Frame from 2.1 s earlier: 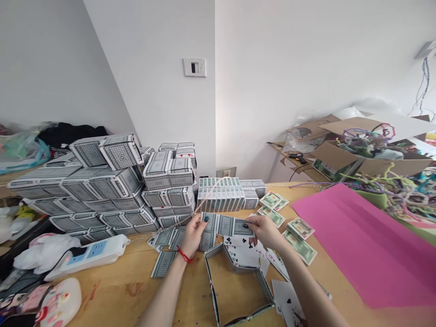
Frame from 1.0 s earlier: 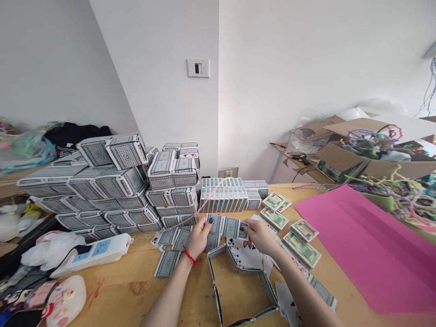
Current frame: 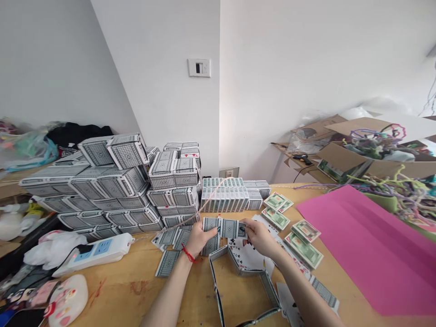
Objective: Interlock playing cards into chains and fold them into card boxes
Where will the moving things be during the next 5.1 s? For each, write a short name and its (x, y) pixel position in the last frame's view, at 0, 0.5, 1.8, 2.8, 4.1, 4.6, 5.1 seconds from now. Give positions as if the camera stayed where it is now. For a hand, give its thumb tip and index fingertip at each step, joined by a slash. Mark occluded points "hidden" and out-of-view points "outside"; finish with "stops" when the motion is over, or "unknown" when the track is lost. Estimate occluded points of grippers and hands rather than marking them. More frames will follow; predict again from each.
right hand: (244, 230)/(237, 231) (249, 226)/(243, 228) (244, 225)/(241, 227) (248, 221)/(247, 226) (241, 226)/(242, 232) (239, 227)/(242, 234) (238, 227)/(239, 234)

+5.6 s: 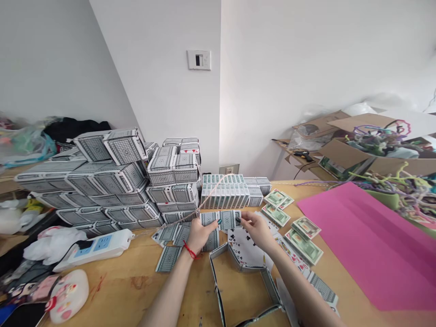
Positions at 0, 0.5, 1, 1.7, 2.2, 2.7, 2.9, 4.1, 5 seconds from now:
chain of interlocked playing cards: (218, 223) (221, 223) (222, 223) (220, 221) (217, 220) (217, 214) (216, 211) stops
three of clubs playing card: hidden hidden hidden (245, 237) (242, 235) (255, 204) (239, 222) (249, 211) (242, 223)
left hand: (219, 222)/(219, 217) (223, 224)/(224, 221) (223, 223)/(224, 221) (221, 221)/(221, 217) (210, 217)/(211, 210) (209, 214)/(206, 212) (209, 214)/(209, 213) (219, 219)/(219, 225) (217, 219)/(216, 228)
right hand: (240, 218)/(237, 219) (236, 222)/(232, 217) (236, 221)/(234, 226) (243, 219)/(239, 208) (248, 239)/(245, 227) (259, 208)/(261, 216) (247, 222)/(250, 226) (252, 214)/(254, 215) (244, 220)/(244, 223)

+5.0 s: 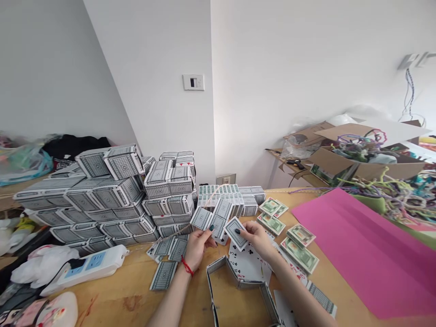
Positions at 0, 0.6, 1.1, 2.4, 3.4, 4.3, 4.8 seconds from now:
chain of interlocked playing cards: (213, 219) (214, 219) (215, 219) (217, 222) (218, 223) (225, 223) (226, 229)
three of clubs playing card: (238, 233) (234, 239) (234, 241) (236, 244) (237, 244) (244, 236) (243, 232)
left hand: (213, 230)/(212, 240) (214, 230)/(213, 238) (215, 230)/(215, 238) (217, 233)/(216, 241) (218, 234)/(217, 242) (217, 233)/(221, 230) (217, 236)/(216, 231)
right hand: (239, 230)/(240, 233) (235, 233)/(236, 239) (234, 235)/(236, 245) (237, 239)/(245, 248) (237, 239)/(240, 247) (240, 234)/(241, 235) (243, 233)/(243, 233)

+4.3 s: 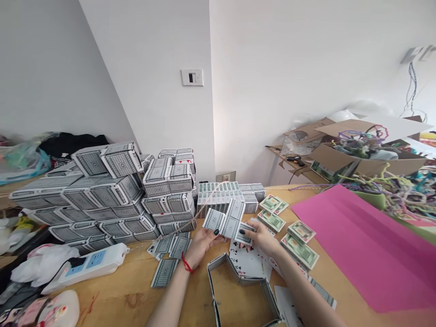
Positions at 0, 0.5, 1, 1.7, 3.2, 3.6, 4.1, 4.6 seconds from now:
chain of interlocked playing cards: (225, 221) (226, 226) stops
left hand: (217, 231)/(221, 227) (217, 234)/(216, 229) (218, 234)/(218, 230) (219, 234)/(219, 230) (218, 230)/(220, 227) (221, 231)/(223, 232) (219, 228)/(217, 238) (219, 228)/(217, 238)

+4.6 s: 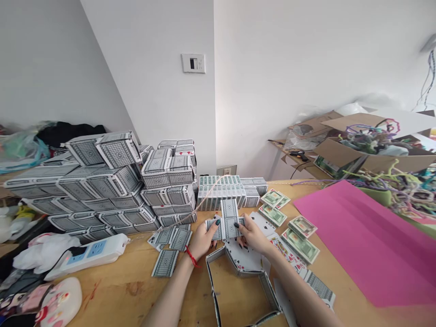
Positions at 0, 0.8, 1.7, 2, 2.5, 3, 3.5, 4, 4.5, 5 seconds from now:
chain of interlocked playing cards: (228, 222) (229, 223) (228, 221) (221, 214) (223, 216) (226, 219) (222, 214) (224, 220) (223, 218) (226, 221)
left hand: (219, 222)/(217, 231) (221, 222)/(221, 227) (223, 227)/(223, 224) (217, 224)/(215, 223) (220, 226)/(218, 226) (221, 227)/(220, 227) (217, 225)/(215, 225) (219, 227)/(218, 229) (220, 226)/(220, 220) (215, 224)/(215, 215)
right hand: (236, 223)/(240, 227) (236, 224)/(240, 227) (234, 224)/(239, 228) (239, 217)/(236, 215) (235, 220)/(232, 216) (239, 220)/(244, 223) (237, 219)/(237, 216) (233, 223)/(228, 224) (230, 225)/(225, 224) (237, 222)/(237, 223)

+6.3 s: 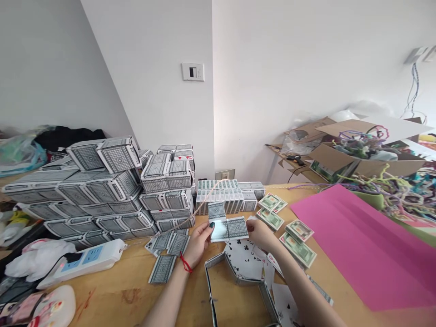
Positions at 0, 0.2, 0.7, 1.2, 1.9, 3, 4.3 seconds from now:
five of clubs playing card: hidden (241, 225) (255, 218) (251, 227) (254, 233) (251, 235) (250, 233)
right hand: (245, 232)/(247, 235) (248, 222)/(249, 225) (253, 214)/(248, 213) (251, 225)/(248, 215) (252, 228)/(245, 226) (250, 229)/(243, 228) (249, 224)/(243, 223)

